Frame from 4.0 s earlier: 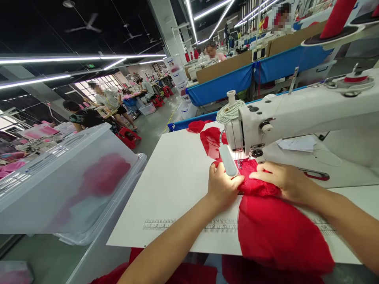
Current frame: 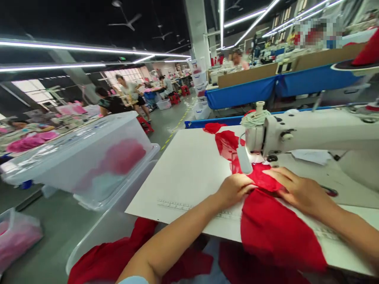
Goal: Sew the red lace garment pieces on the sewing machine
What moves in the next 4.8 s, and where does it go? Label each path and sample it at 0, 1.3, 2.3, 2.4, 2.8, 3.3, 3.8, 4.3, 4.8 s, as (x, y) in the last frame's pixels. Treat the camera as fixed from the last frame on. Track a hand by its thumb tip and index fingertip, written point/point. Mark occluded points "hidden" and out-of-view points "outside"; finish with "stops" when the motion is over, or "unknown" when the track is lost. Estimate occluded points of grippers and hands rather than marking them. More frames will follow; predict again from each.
red lace garment piece: (261, 177) (262, 174) (267, 171) (267, 173) (265, 176) (262, 174) stops
left hand: (255, 188)/(254, 190) (255, 181)/(249, 180) (252, 171)/(243, 173) (256, 173)/(245, 176) (258, 180)/(248, 181) (255, 176)/(246, 179) (251, 178)/(246, 183) (253, 184)/(247, 182) (256, 179)/(251, 186)
right hand: (282, 187)/(265, 174) (265, 175)/(266, 184) unknown

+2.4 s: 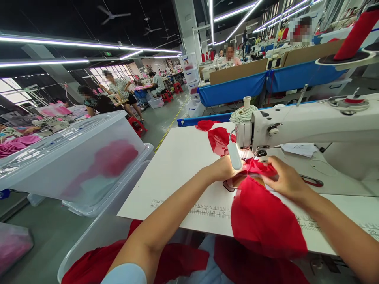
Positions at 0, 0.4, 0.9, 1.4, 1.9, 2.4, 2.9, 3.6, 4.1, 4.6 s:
red lace garment piece: (256, 167) (254, 170) (251, 169) (252, 171) (252, 168) (251, 169) (251, 169) (250, 173) stops
left hand: (245, 168)/(235, 171) (247, 174)/(238, 176) (244, 170)/(235, 174) (241, 173)/(236, 178) (243, 179)/(237, 177) (246, 174)/(240, 181) (247, 180)/(237, 179) (237, 177)/(240, 183) (254, 196)/(243, 183) (256, 198)/(248, 180)
right hand: (260, 171)/(260, 164) (258, 175)/(250, 169) (252, 173)/(251, 179) (252, 175)/(248, 172) (253, 172)/(253, 177) (251, 175)/(250, 175) (252, 174)/(248, 175) (270, 180)/(256, 180) (271, 181)/(260, 181) (272, 179)/(263, 181)

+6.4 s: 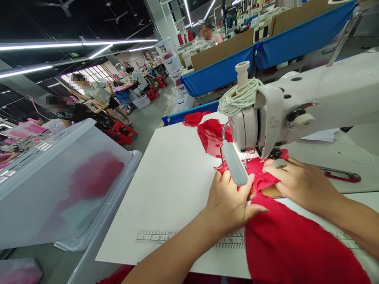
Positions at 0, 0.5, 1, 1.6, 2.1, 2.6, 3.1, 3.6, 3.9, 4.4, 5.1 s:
red lace garment piece: (258, 174) (256, 169) (255, 169) (255, 174) (255, 174) (253, 172) (252, 169) (254, 168) (253, 166) (253, 168) (253, 170)
left hand: (266, 210)/(252, 175) (249, 190)/(247, 185) (246, 181)/(251, 185) (257, 195)/(255, 187) (284, 232)/(258, 186) (278, 218)/(255, 181) (262, 199)/(252, 178) unknown
right hand: (270, 174)/(270, 179) (269, 182)/(255, 180) (260, 178)/(261, 186) (276, 181)/(267, 185) (272, 178)/(270, 184) (278, 174)/(274, 185) (274, 173)/(264, 175) (259, 180)/(254, 178) (260, 172)/(256, 177) (265, 178)/(260, 177) (268, 180)/(268, 181)

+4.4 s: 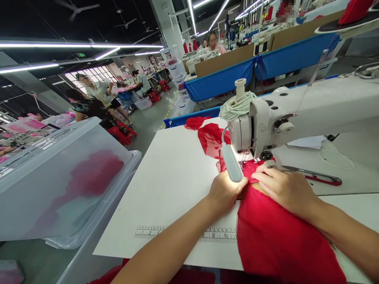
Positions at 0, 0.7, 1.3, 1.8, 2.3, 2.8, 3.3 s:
left hand: (244, 181)/(241, 187) (275, 219)/(246, 187) (273, 215)/(245, 184) (270, 214)/(244, 182) (274, 215)/(247, 178) (273, 213)/(247, 178) (272, 213)/(247, 176)
right hand: (258, 178)/(255, 179) (261, 179)/(262, 182) (262, 177)/(264, 183) (260, 174)/(262, 181) (266, 180)/(247, 177) stops

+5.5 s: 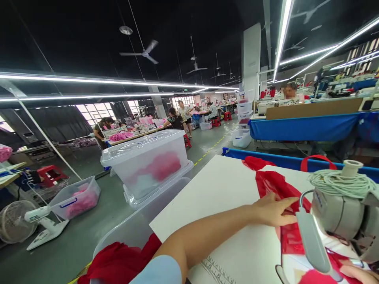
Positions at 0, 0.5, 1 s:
red lace garment piece: (291, 230) (292, 205) (287, 198)
sheer red garment piece: (274, 187) (275, 170) (274, 170)
left hand: (293, 222)/(294, 207) (283, 176)/(277, 167) (268, 197)/(274, 189)

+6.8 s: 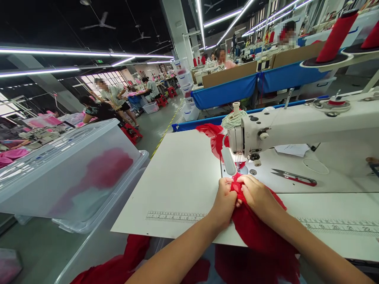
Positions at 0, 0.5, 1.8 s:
large red fabric panel: (261, 225) (266, 218) (265, 214)
left hand: (237, 199)/(236, 185) (242, 181)/(231, 187) (245, 194)/(241, 178)
right hand: (246, 187)/(237, 190) (252, 187)/(242, 184) (257, 188)/(244, 187)

